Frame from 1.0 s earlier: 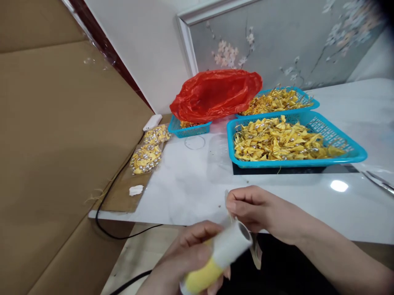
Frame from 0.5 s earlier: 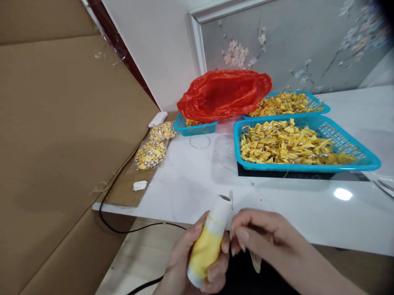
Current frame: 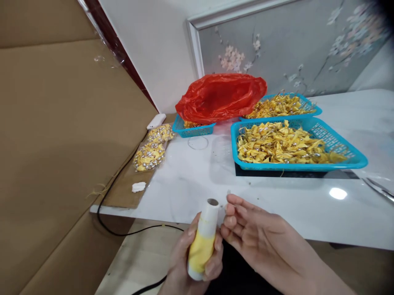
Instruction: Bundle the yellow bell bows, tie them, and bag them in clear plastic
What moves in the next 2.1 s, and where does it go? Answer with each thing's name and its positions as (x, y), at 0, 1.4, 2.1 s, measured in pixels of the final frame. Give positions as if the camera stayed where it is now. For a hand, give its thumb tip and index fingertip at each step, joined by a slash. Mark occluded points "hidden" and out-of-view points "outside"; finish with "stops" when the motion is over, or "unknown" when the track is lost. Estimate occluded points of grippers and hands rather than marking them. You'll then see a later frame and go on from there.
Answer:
yellow thread spool: (204, 240) (213, 248) (211, 232)
left hand: (198, 226)/(210, 227) (211, 229)/(222, 224) (204, 209)/(217, 211)
right hand: (240, 206)/(232, 198) (228, 222)/(212, 195) (225, 196)/(218, 179)

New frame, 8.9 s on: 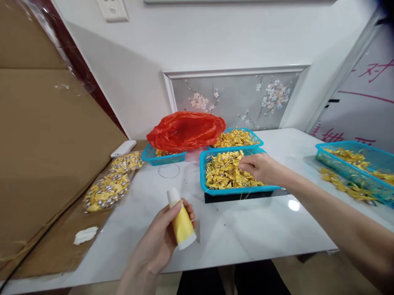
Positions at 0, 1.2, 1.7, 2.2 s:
yellow thread spool: (181, 220) (192, 218) (189, 227) (193, 231)
metal thread snips: (311, 208) (311, 208) (279, 219) (228, 239)
left hand: (184, 204)/(188, 206) (193, 212)/(185, 200) (184, 216)/(183, 205) (182, 221)/(185, 208)
right hand: (242, 167)/(252, 172) (301, 164)/(297, 165) unknown

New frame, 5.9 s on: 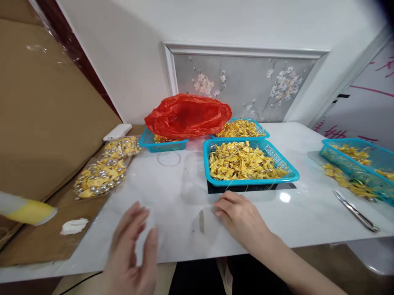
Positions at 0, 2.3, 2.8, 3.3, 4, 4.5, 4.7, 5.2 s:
length of yellow thread: (225, 193) hidden hidden outside (312, 207) (277, 194) (262, 185) (235, 177)

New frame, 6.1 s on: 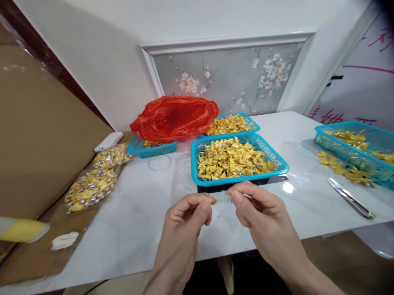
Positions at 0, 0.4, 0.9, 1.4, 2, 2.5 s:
length of yellow thread: (222, 197) (221, 212) (221, 216) (211, 211) (207, 220) (217, 231)
left hand: (212, 198)/(214, 208) (218, 217)/(221, 216) (220, 219)/(224, 224) (212, 215)/(214, 221) (203, 221)/(202, 226) (213, 245)/(207, 223)
right hand: (232, 194)/(225, 194) (224, 217)/(214, 225) (225, 224)/(214, 230) (225, 218)/(219, 204) (219, 227)/(207, 229) (224, 232)/(218, 242)

